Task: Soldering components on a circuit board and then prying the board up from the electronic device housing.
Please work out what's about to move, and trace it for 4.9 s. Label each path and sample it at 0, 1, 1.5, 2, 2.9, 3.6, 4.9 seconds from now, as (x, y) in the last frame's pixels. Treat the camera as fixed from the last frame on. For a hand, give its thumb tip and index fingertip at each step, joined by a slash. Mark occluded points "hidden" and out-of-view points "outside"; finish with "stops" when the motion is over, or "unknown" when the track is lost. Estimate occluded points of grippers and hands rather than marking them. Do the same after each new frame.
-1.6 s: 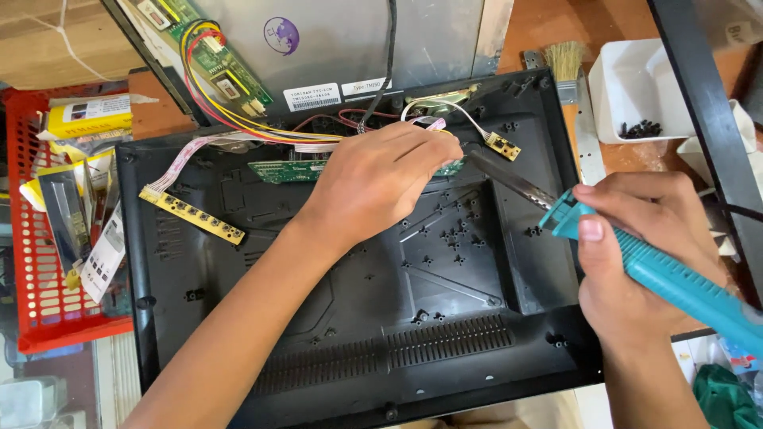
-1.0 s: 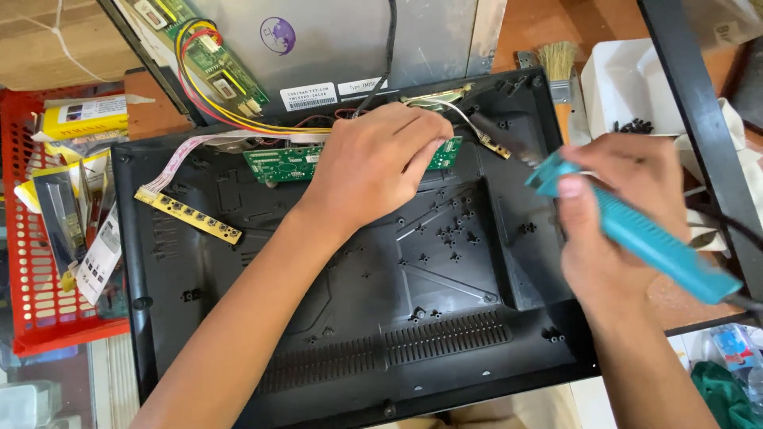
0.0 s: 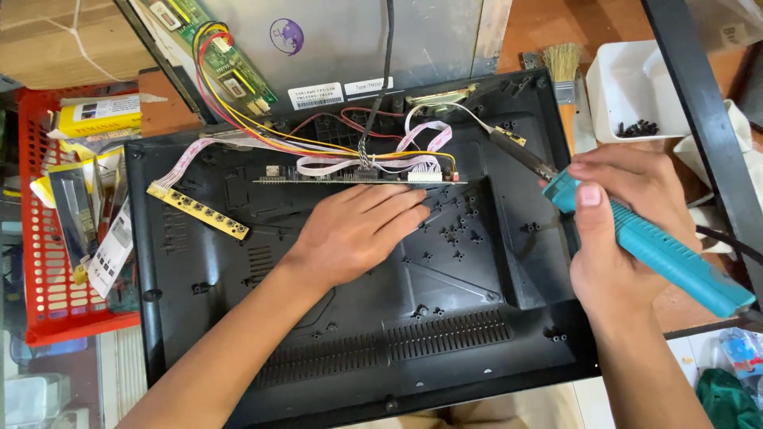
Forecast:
teal soldering iron: (620, 224) (587, 220) (598, 218) (600, 222) (594, 243) (614, 246) (573, 239)
green main circuit board: (360, 180) (369, 175) (362, 183) (365, 160) (367, 172) (364, 164) (357, 154)
left hand: (413, 214)/(423, 211) (407, 191)/(407, 216) (402, 204)/(415, 211) (430, 152)/(444, 149) (433, 150)/(451, 151) (443, 143)/(457, 148) (439, 131)/(451, 135)
right hand: (589, 186)/(576, 174) (547, 185)/(549, 174) (556, 181)/(560, 170) (559, 186)/(563, 176) (553, 211)/(551, 195) (572, 208)/(570, 194) (517, 213)/(537, 193)

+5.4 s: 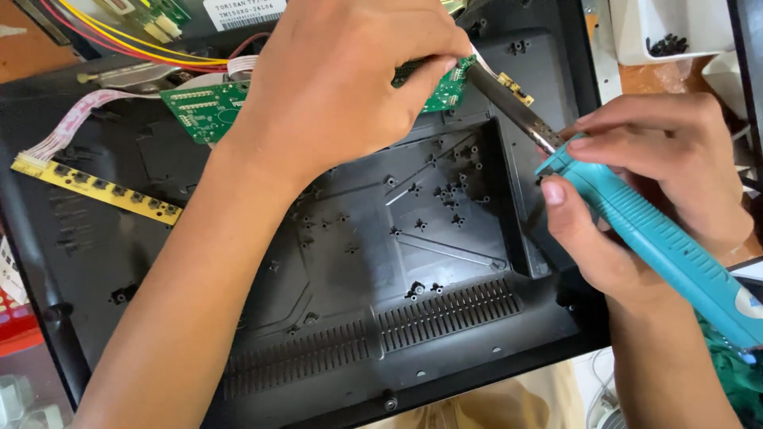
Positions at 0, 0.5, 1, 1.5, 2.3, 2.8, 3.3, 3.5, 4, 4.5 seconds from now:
teal soldering iron: (622, 209) (638, 230) (628, 226) (616, 215) (609, 218) stops
left hand: (443, 47)/(458, 58) (442, 44)/(454, 57) (440, 51)/(453, 66) (435, 51)/(447, 72) (451, 49)/(471, 60) (453, 49)/(469, 60) (452, 54)/(467, 65) (450, 57)/(466, 64) (450, 56)/(466, 62) (449, 53)/(460, 62)
right hand: (548, 173)/(581, 145) (587, 208)/(616, 152) (581, 208)/(615, 178) (568, 189)/(602, 161) (565, 194)/(598, 168) (567, 194)/(591, 172) (568, 192)/(591, 175) (571, 197)/(592, 178) (564, 192)/(587, 174) (568, 192)/(591, 170)

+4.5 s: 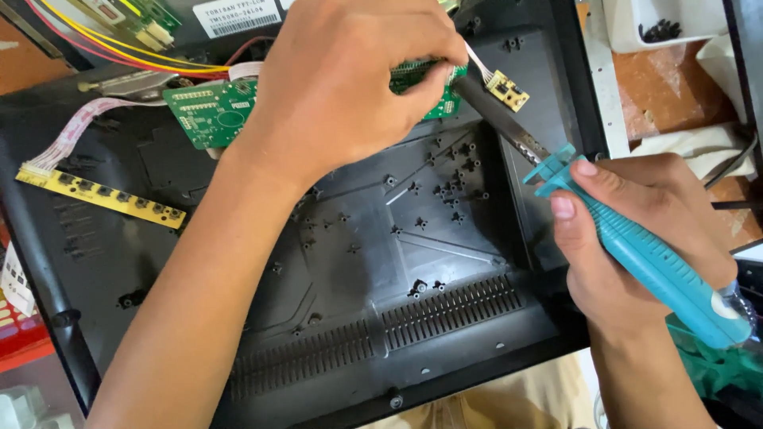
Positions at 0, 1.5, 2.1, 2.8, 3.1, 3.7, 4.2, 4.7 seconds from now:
left hand: (442, 53)/(453, 62) (436, 61)/(445, 75) (433, 62)/(442, 79) (439, 62)/(445, 79) (438, 63)/(444, 78) (437, 59)/(444, 78) (435, 62)/(430, 85) (437, 61)/(435, 81)
right hand: (563, 187)/(586, 165) (558, 187)/(578, 167) (554, 190)/(572, 169) (553, 187)/(569, 169) (553, 183)/(569, 163) (554, 178)/(570, 160) (561, 179)/(579, 164) (559, 181)/(577, 163)

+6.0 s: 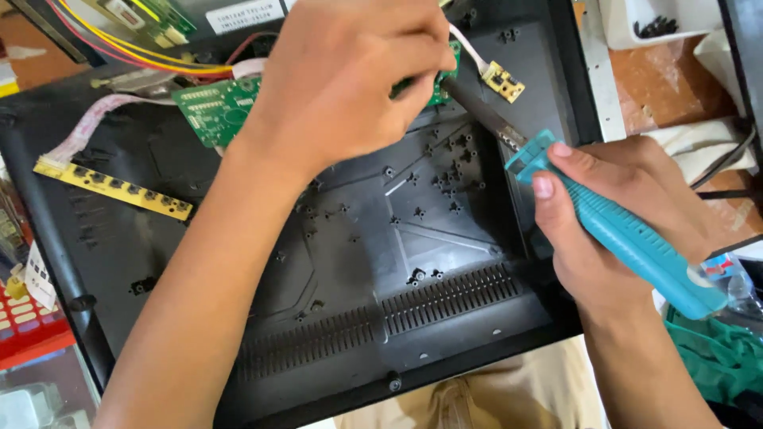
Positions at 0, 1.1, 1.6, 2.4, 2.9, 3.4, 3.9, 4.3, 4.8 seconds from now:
teal soldering iron: (584, 203) (586, 191) (591, 183) (600, 195) (587, 199) (589, 205) (578, 207) (596, 217) (590, 210)
left hand: (424, 57)/(432, 71) (415, 50)/(410, 70) (410, 63)/(414, 80) (438, 76)/(431, 81) (437, 84)/(429, 87) (431, 88)/(425, 97) (430, 90)/(424, 99) (435, 94)/(425, 102) (434, 94)/(428, 100)
right hand: (543, 167)/(559, 151) (543, 155)/(560, 139) (546, 150)/(561, 132) (555, 158)/(569, 144) (541, 167)/(556, 150) (543, 168)/(558, 151) (531, 176)/(545, 158) (555, 176)/(564, 164) (546, 172)/(559, 161)

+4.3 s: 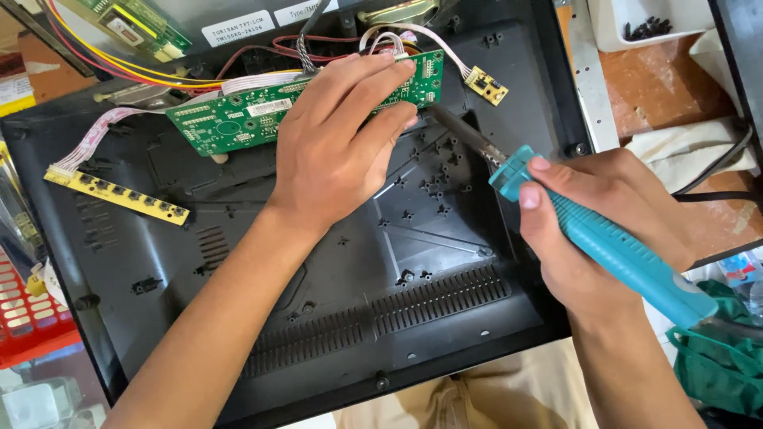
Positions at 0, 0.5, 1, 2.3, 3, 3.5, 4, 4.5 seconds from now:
left hand: (415, 99)/(404, 108) (415, 99)/(407, 105) (420, 98)/(416, 94) (417, 100)/(412, 101) (417, 104)/(413, 106) stops

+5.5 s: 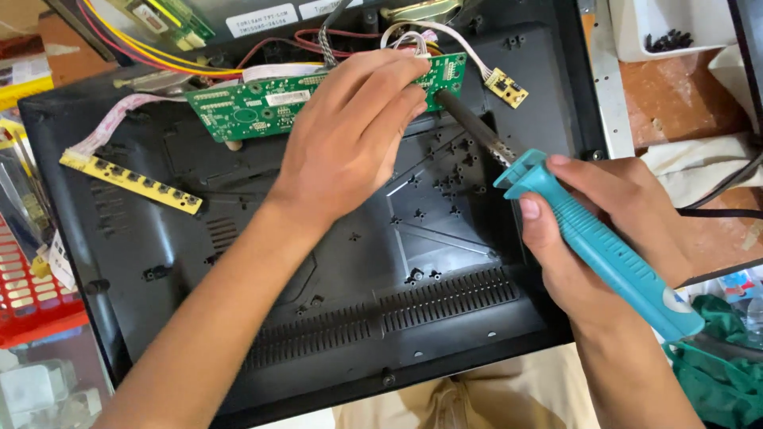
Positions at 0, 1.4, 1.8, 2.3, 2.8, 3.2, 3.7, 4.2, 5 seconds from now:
teal soldering iron: (570, 217) (547, 210) (546, 212) (555, 207) (564, 201) (558, 193) (571, 192) (561, 196) (557, 200)
left hand: (424, 93)/(417, 93) (410, 88)/(409, 87) (404, 84)/(407, 84) (394, 81)/(400, 74) (392, 80)/(398, 69) (397, 79)/(401, 70) (396, 76)/(399, 76) (397, 74)/(406, 77) (393, 70)/(400, 79)
right hand: (529, 194)/(561, 161) (510, 188)/(534, 163) (507, 190)/(530, 165) (510, 182)/(534, 151) (521, 177)/(555, 188) (521, 173)/(540, 169) (530, 168)/(579, 213) (529, 172)/(545, 138) (521, 166)/(533, 142)

